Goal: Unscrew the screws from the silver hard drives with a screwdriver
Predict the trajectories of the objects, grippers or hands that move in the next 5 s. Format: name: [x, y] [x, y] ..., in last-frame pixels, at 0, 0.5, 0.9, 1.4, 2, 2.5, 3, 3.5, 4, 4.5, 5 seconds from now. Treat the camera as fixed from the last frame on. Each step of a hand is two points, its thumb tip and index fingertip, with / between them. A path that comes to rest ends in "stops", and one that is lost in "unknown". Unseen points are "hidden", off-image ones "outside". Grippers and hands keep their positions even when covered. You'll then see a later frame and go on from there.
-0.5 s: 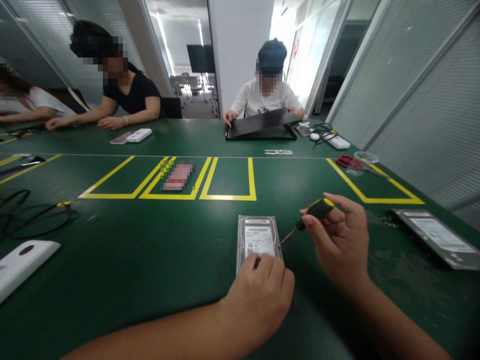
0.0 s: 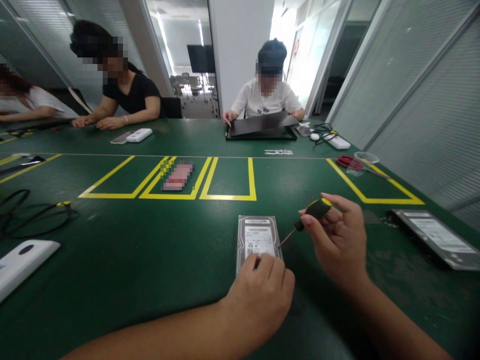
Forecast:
black and yellow screwdriver: [305, 221] [302, 224] [300, 227] [292, 225] [291, 224] [291, 225] [293, 228] [293, 228] [294, 228] [294, 227] [291, 226]
left hand: [287, 282]/[281, 282] [288, 281]/[282, 283] [288, 282]/[282, 283] [287, 282]/[281, 282] [287, 282]/[282, 283] [287, 282]/[282, 281] [286, 282]/[281, 284] [287, 283]/[287, 270] [287, 281]/[288, 269] [286, 280]/[287, 272] [284, 277]/[285, 268]
right hand: [305, 219]/[321, 198] [303, 224]/[318, 200] [310, 220]/[314, 207] [297, 212]/[302, 210] [293, 199]/[302, 209] [286, 207]/[298, 213] [288, 217]/[306, 210] [290, 216]/[304, 212] [293, 220]/[307, 213] [297, 220]/[304, 214] [299, 212]/[301, 215]

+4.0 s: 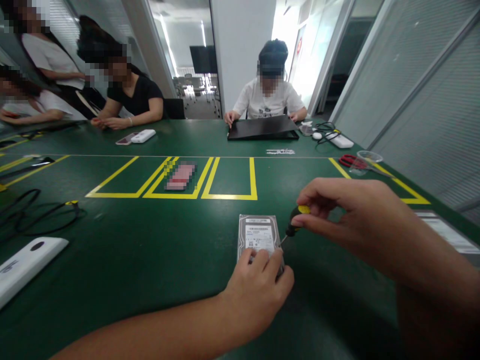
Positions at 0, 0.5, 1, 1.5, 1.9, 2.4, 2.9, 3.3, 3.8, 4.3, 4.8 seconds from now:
black and yellow screwdriver: [293, 227] [292, 226] [289, 224] [287, 221] [286, 221] [285, 218] [286, 218] [283, 218] [282, 218] [280, 218] [280, 215]
left hand: [286, 280]/[287, 268] [286, 278]/[287, 271] [284, 275]/[285, 267] [283, 274]/[284, 266] stops
right hand: [292, 219]/[306, 212] [295, 219]/[302, 213] [297, 211]/[299, 214] [301, 208]/[293, 207] [297, 210]/[295, 208] [298, 209]/[291, 203] [294, 208]/[291, 203] [287, 206]/[286, 205] [284, 205]/[284, 202] [282, 206]/[280, 199] [286, 204]/[280, 196]

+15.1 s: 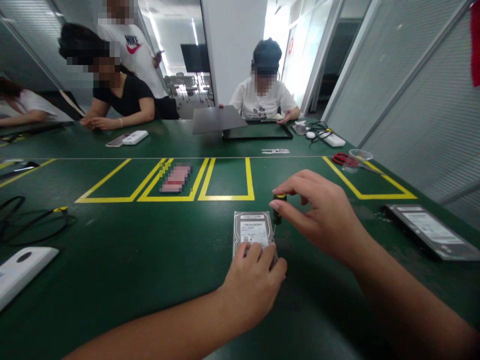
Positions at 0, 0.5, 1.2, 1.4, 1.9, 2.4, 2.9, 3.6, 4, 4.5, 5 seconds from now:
right hand: [278, 201]/[277, 198] [277, 202]/[277, 198] [277, 202]/[277, 198] [282, 200]/[278, 195] [284, 198]/[278, 194] [285, 197]/[281, 192] [284, 198]/[280, 194] [281, 200]/[277, 196] [287, 200]/[279, 194] [288, 201]/[282, 199] [283, 201]/[280, 197]

